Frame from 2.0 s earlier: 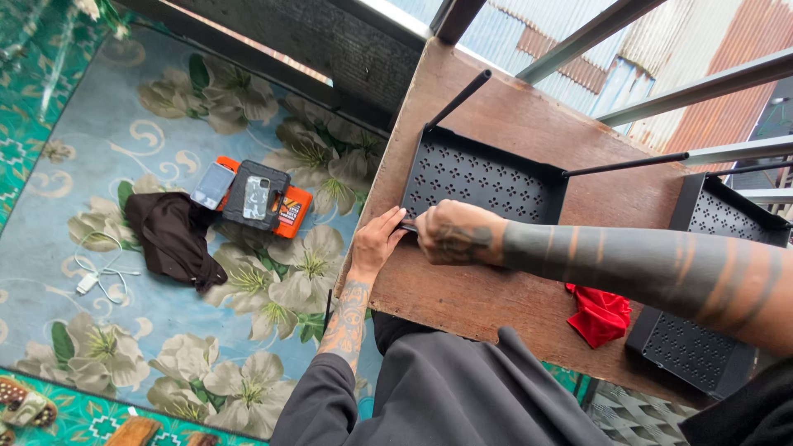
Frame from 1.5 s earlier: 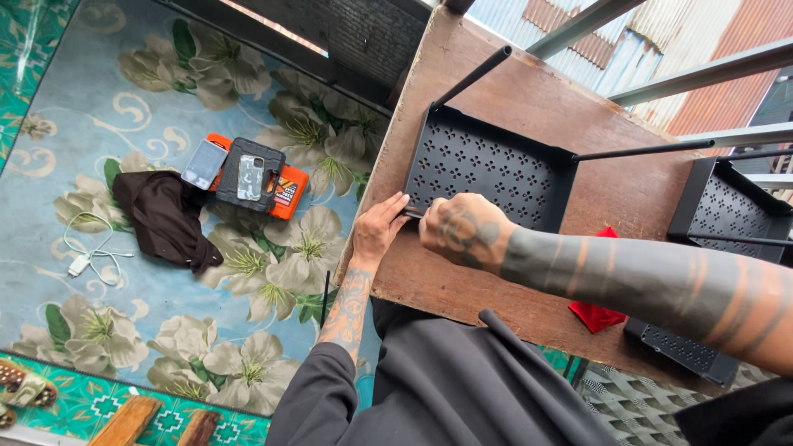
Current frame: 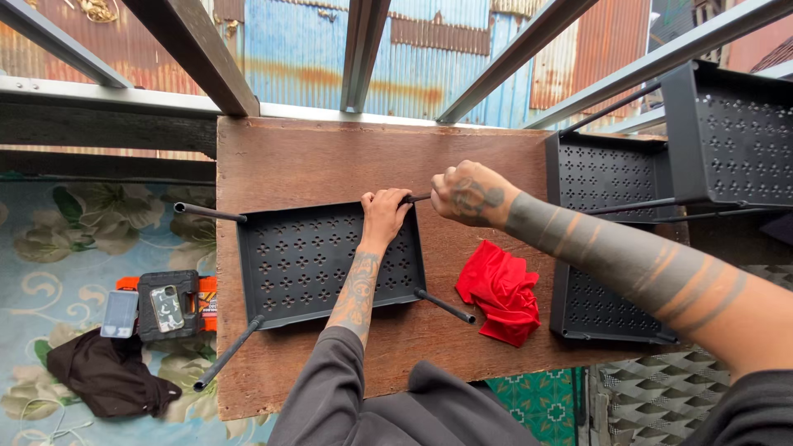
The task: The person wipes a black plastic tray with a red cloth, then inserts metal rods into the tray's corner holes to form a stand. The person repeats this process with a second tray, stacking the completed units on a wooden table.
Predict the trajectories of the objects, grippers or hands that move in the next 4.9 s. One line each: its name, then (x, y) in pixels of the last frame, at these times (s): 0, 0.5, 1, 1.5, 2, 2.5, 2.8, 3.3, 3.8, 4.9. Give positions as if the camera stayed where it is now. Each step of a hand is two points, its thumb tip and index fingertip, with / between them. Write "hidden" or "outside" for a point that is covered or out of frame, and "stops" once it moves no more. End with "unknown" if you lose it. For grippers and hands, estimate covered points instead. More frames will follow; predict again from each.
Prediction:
red cloth: (499, 291) (499, 291) (499, 291) (499, 291) (462, 279) (652, 311) (601, 307) (540, 274) (498, 273) (454, 313)
black perforated plastic tray: (613, 304) (613, 304) (613, 304) (613, 304) (613, 304) (632, 288) (600, 297) (559, 314) (541, 307) (536, 310)
black metal rod: (425, 196) (419, 194) (413, 190) (416, 169) stops
left hand: (410, 205)/(409, 193) (409, 203)/(408, 192) (408, 203)/(409, 191) (372, 270)/(362, 263) (459, 316)/(458, 296) (537, 277)/(533, 248) (493, 291)/(495, 262) (458, 323)/(447, 289) (449, 320)/(434, 285) (436, 317)/(432, 290)
right hand: (447, 193)/(461, 192) (439, 201)/(442, 198) (427, 191)/(435, 195) (525, 251)/(541, 222) (475, 306)/(474, 290) (672, 326)/(682, 317) (619, 314)/(625, 302) (513, 278)/(536, 264) (509, 286)/(509, 267) (450, 340)/(447, 325)

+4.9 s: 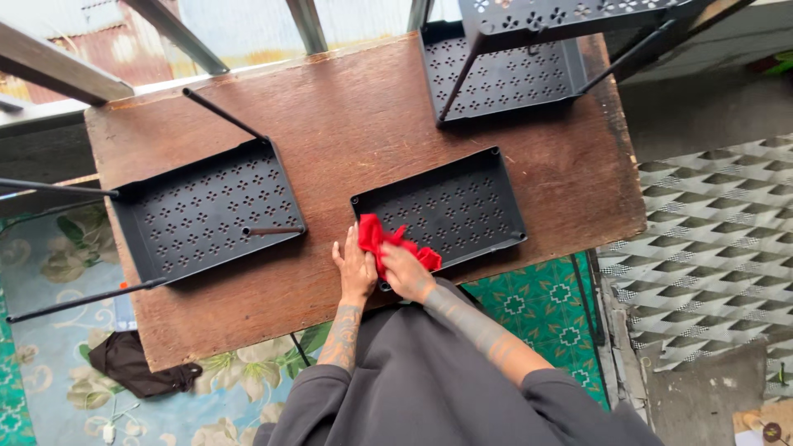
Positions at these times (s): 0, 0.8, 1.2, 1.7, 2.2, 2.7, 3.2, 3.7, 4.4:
red cloth: (389, 245) (411, 249) (397, 225) (436, 189) (474, 181) (397, 246) (472, 217) (443, 216) (441, 243)
black perforated plastic tray: (439, 218) (441, 222) (448, 219) (446, 220) (446, 222) (444, 215) (442, 215) (448, 217) (452, 240)
left hand: (371, 252)/(361, 229) (372, 253)/(360, 230) (377, 251)/(363, 228) (379, 254)/(366, 230) (376, 252)/(366, 229) (373, 253)/(362, 230) (377, 255)/(366, 231) (377, 256)/(365, 232) (372, 220)/(362, 215)
right hand: (389, 270)/(382, 257) (442, 258)/(432, 252) (394, 249)/(387, 231) (425, 203)/(438, 192) (475, 184)/(489, 171) (397, 265)/(391, 260) (496, 211)/(493, 207) (444, 230)/(445, 209) (451, 247)/(445, 239)

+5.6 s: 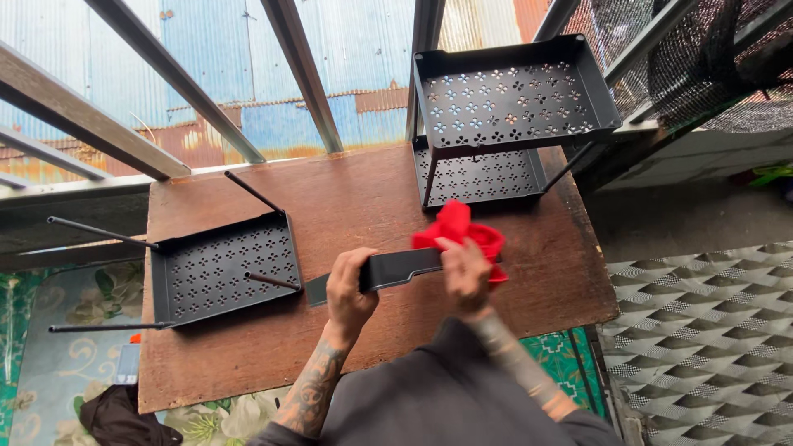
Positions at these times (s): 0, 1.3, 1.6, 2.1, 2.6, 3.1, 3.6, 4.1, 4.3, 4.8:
red cloth: (461, 237) (426, 240) (419, 245) (507, 226) (405, 247) (397, 272) (388, 284) (453, 265) (465, 262) (476, 260)
black perforated plastic tray: (394, 269) (408, 269) (402, 272) (416, 270) (496, 237) (430, 264) (439, 264) (419, 278) (421, 285) (422, 285)
left hand: (365, 273)/(370, 251) (381, 278)/(385, 255) (362, 285)/(366, 261) (336, 281)/(333, 270) (413, 289)/(413, 265) (402, 277)/(395, 251) (410, 282)/(402, 259) (410, 288)/(410, 268) (408, 288)/(402, 265) (381, 291)/(383, 271)
right hand: (448, 251)/(442, 242) (433, 262)/(424, 242) (441, 253)/(435, 233) (547, 221)/(525, 231) (426, 258)/(426, 244) (461, 249)/(447, 229) (443, 254)/(434, 242) (406, 291)/(398, 266) (437, 277)/(422, 259) (510, 241)/(484, 233)

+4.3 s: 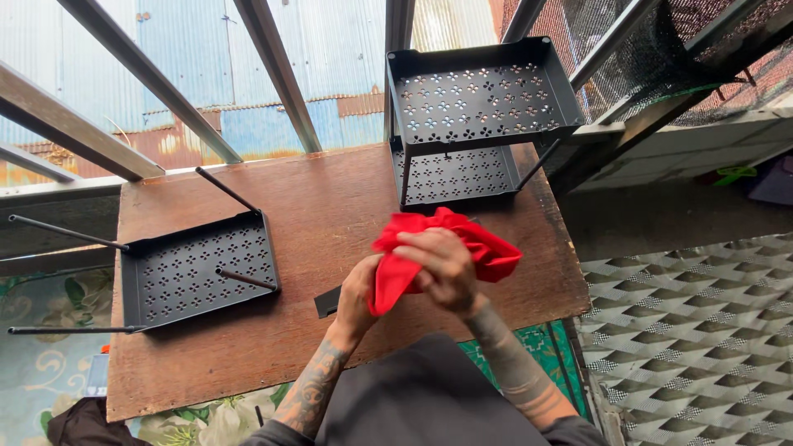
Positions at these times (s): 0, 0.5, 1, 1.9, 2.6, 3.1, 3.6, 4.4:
red cloth: (444, 250) (457, 252) (431, 263) (370, 279) (451, 252) (446, 264) (474, 262) (500, 275)
black perforated plastic tray: (403, 276) (403, 276) (416, 270) (414, 269) (385, 268) (358, 300) (376, 275) (405, 274)
left hand: (390, 280)/(383, 257) (363, 283)/(364, 262) (362, 302)/(357, 271) (350, 290)/(337, 268) (327, 281)/(328, 254) (403, 288)/(397, 244) (382, 270)/(395, 245) (438, 296)/(448, 278)
right hand: (416, 266)/(402, 248) (489, 233)/(465, 226) (384, 265)/(388, 249) (416, 273)/(403, 249) (473, 265)/(466, 236) (459, 269)/(456, 254) (470, 255)/(471, 235) (503, 260)/(499, 251)

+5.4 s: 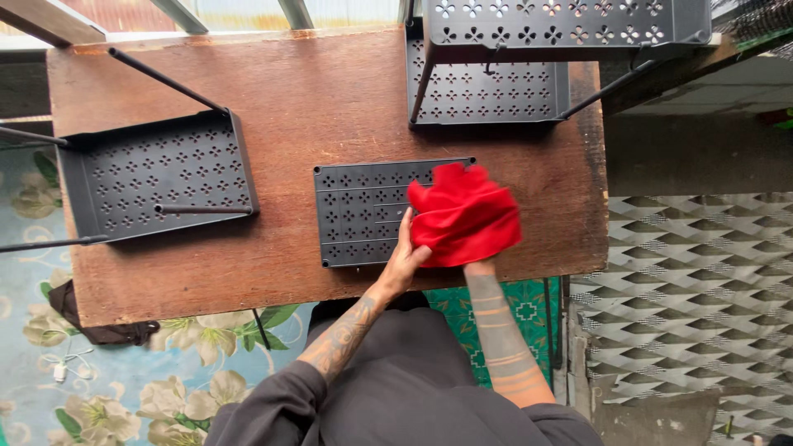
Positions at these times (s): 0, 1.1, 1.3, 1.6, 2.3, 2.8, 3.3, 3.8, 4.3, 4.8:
red cloth: (465, 217) (320, 222) (378, 216) (364, 216) (288, 224) (313, 187) (361, 155) (408, 158) (433, 176) (453, 204)
left hand: (428, 248)/(411, 211) (335, 239)/(337, 210) (325, 231)/(322, 202) (326, 230)/(322, 201) (314, 245)/(310, 203) (322, 245)/(318, 210) (321, 246)/(311, 203) (318, 246)/(309, 205) (314, 244)/(312, 209) (312, 239)/(310, 205)
right hand: (464, 220)/(477, 197) (321, 255)/(317, 234) (392, 239)/(387, 228) (358, 246)/(353, 237) (318, 246)/(305, 231) (322, 223)/(310, 208) (350, 184)/(348, 179) (394, 186)/(393, 180) (408, 202)/(407, 199) (424, 231)/(429, 223)

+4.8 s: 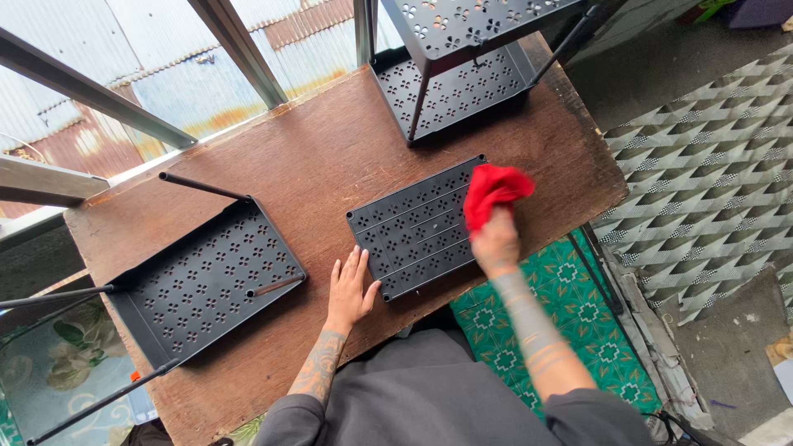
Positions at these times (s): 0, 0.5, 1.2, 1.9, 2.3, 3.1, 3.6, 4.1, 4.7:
red cloth: (494, 193) (533, 203) (472, 208) (403, 241) (474, 180) (424, 235) (470, 226) (502, 168) (538, 175)
black perforated plastic tray: (429, 228) (429, 228) (429, 228) (429, 228) (429, 228) (429, 228) (429, 228) (436, 235) (473, 227)
left hand: (378, 283)/(363, 252) (378, 279)/(363, 249) (392, 287)/(368, 257) (400, 293)/(381, 267) (396, 290)/(372, 264) (389, 285)/(369, 257) (378, 282)/(357, 255) (379, 271)/(356, 244) (401, 252)/(372, 230)
right hand: (478, 230)/(479, 220) (506, 234)/(504, 216) (452, 268)/(445, 255) (405, 292)/(378, 267) (461, 200)/(460, 170) (400, 282)/(392, 262) (443, 260)/(441, 241) (494, 192)/(504, 170) (557, 182)/(554, 163)

